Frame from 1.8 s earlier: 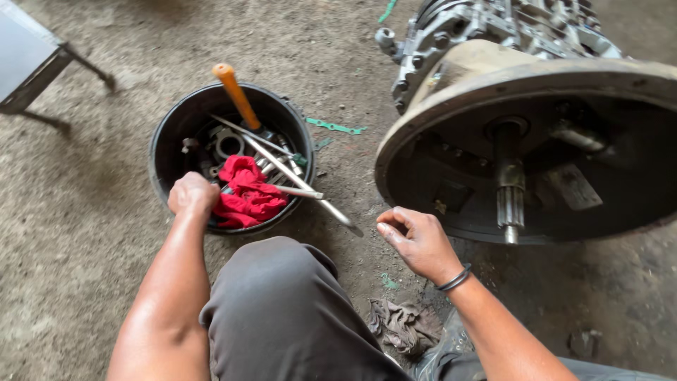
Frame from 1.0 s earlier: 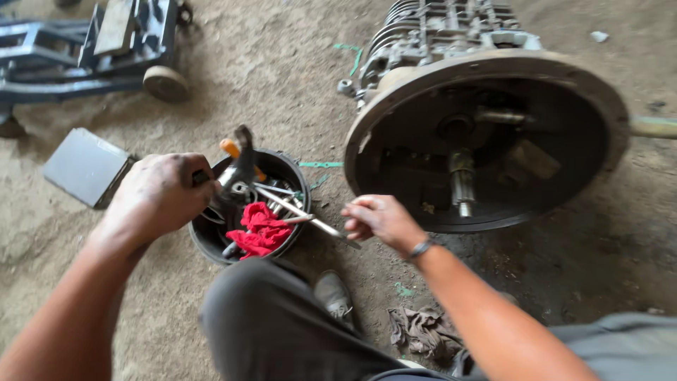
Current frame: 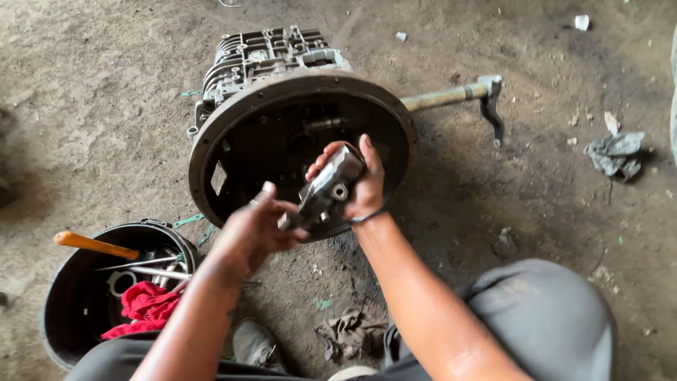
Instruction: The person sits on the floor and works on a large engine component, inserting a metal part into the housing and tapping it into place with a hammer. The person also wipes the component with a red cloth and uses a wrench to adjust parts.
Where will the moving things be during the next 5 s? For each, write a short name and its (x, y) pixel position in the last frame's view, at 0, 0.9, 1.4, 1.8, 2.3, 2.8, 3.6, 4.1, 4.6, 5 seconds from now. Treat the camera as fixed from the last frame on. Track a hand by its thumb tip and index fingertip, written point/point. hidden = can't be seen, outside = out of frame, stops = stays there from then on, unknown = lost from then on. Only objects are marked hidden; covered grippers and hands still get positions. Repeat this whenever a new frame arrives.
dark metal clutch release fork: (330, 185) (291, 230) (265, 253) (263, 235) (265, 195) (278, 197) (278, 196) (279, 197) (290, 218) (270, 172)
left hand: (267, 183)/(294, 211) (240, 200)/(281, 205) (220, 212)/(260, 214) (219, 203)/(243, 214) (226, 182)/(251, 203) (237, 183)/(256, 218) (238, 182)/(258, 224) (242, 182)/(260, 220) (267, 206)/(280, 227) (259, 181)/(261, 182)
right hand: (370, 135)/(331, 152) (311, 146)/(242, 165) (300, 152)/(234, 170) (316, 119)/(278, 138) (277, 189)/(272, 170) (291, 164)/(301, 188) (290, 162)/(302, 187) (291, 163)/(303, 189) (301, 210)/(304, 200) (295, 165)/(301, 148)

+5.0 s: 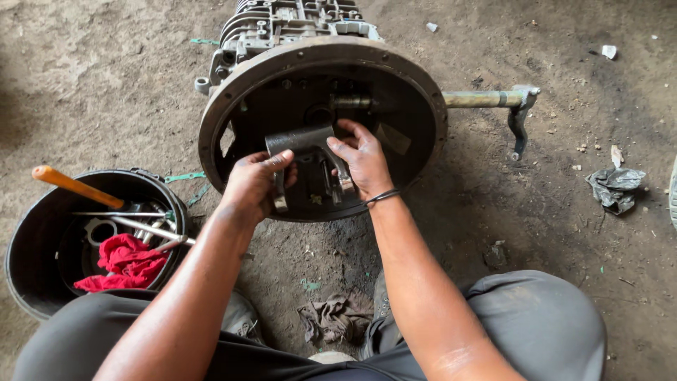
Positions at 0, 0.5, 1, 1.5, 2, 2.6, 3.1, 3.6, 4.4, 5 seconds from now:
dark metal clutch release fork: (301, 143) (302, 120) (303, 118) (310, 115) (311, 117) (320, 111) (335, 111) (335, 112) stops
left hand: (290, 151)/(290, 152) (286, 122)/(283, 124) (284, 131)/(277, 120) (293, 132)/(279, 120) (292, 133)/(283, 124) (307, 124)/(301, 117) (317, 125)/(312, 120) (315, 132)/(315, 126) (317, 140)/(306, 131) (314, 137)/(302, 131)
right hand: (330, 141)/(336, 124) (323, 157)/(326, 133) (326, 149)/(334, 128) (331, 151)/(338, 126) (334, 149)/(342, 132) (344, 146)/(351, 138) (359, 138)/(366, 136) (527, 51)/(522, 69) (526, 144)/(537, 144) (531, 145)/(556, 147)

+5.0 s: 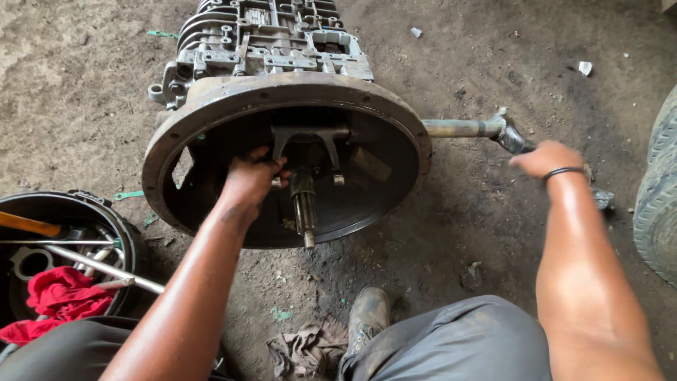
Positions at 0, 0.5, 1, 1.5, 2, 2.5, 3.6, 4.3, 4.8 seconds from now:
dark metal clutch release fork: (304, 134) (298, 133) (295, 131) (293, 133) (285, 137) (287, 136) (289, 143) (266, 144) (264, 140)
metal cross shaft with lever arm: (462, 128) (466, 131) (464, 129) (456, 130) (439, 132) (437, 130) (429, 135) (413, 142) (420, 138)
left hand: (282, 159)/(270, 149) (270, 160)/(264, 146) (269, 160)/(261, 146) (266, 162)/(259, 147) (262, 161)/(255, 151) (266, 160)/(257, 150) (269, 168)/(266, 159) (244, 167)/(243, 161) (237, 163)/(232, 152)
right hand: (511, 165)/(536, 167) (512, 162)/(542, 168) (503, 164)/(533, 163) (499, 163)/(523, 161) (482, 170)/(496, 174) (466, 152)/(474, 154) (467, 163)/(474, 163) (457, 179)/(473, 180) (464, 180)/(483, 178)

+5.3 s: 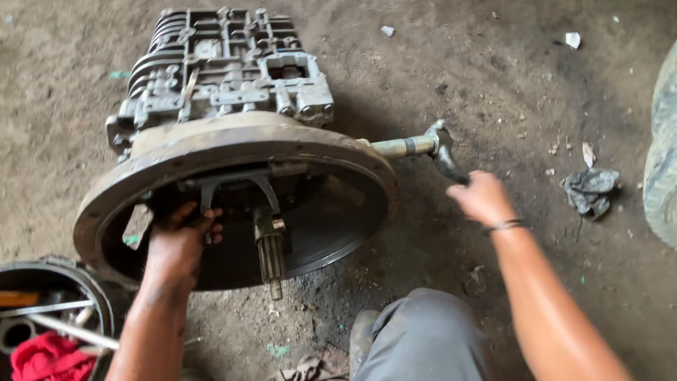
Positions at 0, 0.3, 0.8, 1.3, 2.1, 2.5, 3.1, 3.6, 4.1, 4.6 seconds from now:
dark metal clutch release fork: (235, 178) (220, 190) (195, 201) (184, 208) (185, 210) (187, 205) (186, 203) (187, 214) (186, 212) (156, 243)
metal cross shaft with lever arm: (402, 147) (406, 146) (409, 141) (420, 148) (417, 152) (416, 151) (414, 163) stops
left hand: (208, 213)/(203, 199) (208, 217)/(203, 204) (199, 215)/(192, 198) (192, 216)/(193, 206) (184, 220)/(188, 213) (186, 219)/(189, 214) (185, 218)/(186, 211) (179, 226)/(182, 226) (171, 224)/(177, 221) (197, 243)/(200, 236)
right hand: (454, 192)/(469, 191) (427, 183)/(437, 173) (445, 175)/(464, 177) (456, 168)/(466, 174) (469, 154)/(468, 156) (474, 147)/(468, 155) (452, 178)/(452, 186) (454, 153)/(453, 165) (445, 173)/(446, 180) (439, 176)/(448, 181)

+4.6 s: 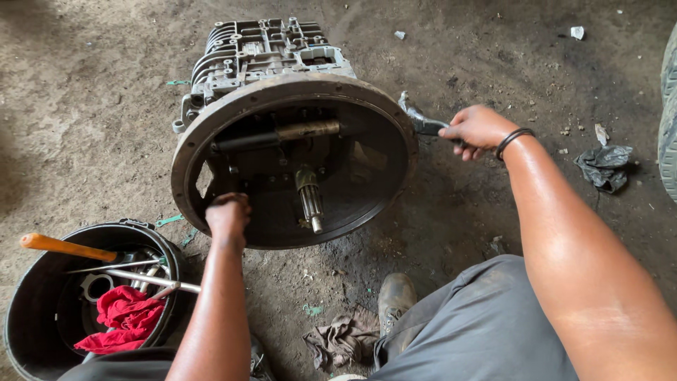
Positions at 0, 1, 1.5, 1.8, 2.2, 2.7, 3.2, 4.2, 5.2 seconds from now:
metal cross shaft with lever arm: (419, 122) (302, 110) (318, 113) (330, 115) stops
red cloth: (125, 319) (125, 319) (125, 319) (125, 319) (125, 319) (125, 319) (125, 319) (125, 319) (115, 287)
left hand: (243, 198)/(244, 193) (327, 346)/(326, 338) (382, 330)/(385, 322) (317, 366)/(328, 331) outside (21, 309)/(21, 310) (106, 302)/(94, 288) (110, 292)/(117, 294) (143, 314)/(139, 299)
right hand: (443, 132)/(451, 138) (450, 85)/(453, 97) unknown

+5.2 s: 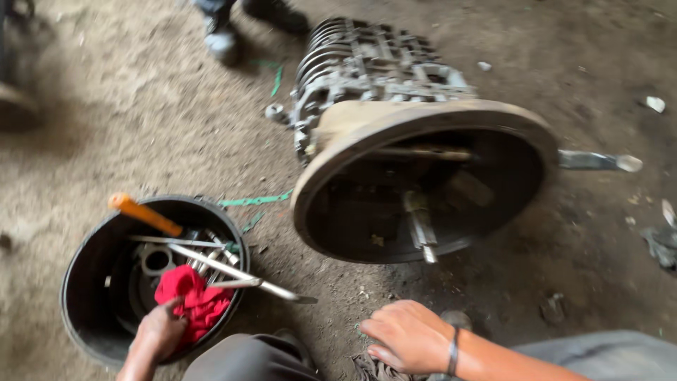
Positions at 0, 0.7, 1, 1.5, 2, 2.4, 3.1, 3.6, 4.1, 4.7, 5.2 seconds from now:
red cloth: (193, 300) (396, 287) (481, 226) (498, 220) (495, 244) (482, 229) (466, 224) (471, 219) (467, 249) (473, 283) (450, 277)
left hand: (186, 317)/(182, 298) (321, 287)/(324, 261) (447, 224)/(457, 207) (447, 219)/(449, 194) (399, 209)/(414, 207) (421, 227)/(426, 204) (401, 212)/(408, 187) (410, 216)/(413, 197) (366, 201)/(364, 187) (380, 215)/(389, 209) (387, 210)/(392, 203)
right hand: (373, 354)/(369, 333) (383, 267)/(349, 245) (403, 216)/(403, 198) (439, 204)/(446, 193) (447, 226)/(438, 220) (431, 218)/(425, 203) (416, 223)/(408, 207) (427, 209)/(422, 201) (480, 342)/(435, 267) (442, 245)/(413, 226) (394, 320)/(422, 224)

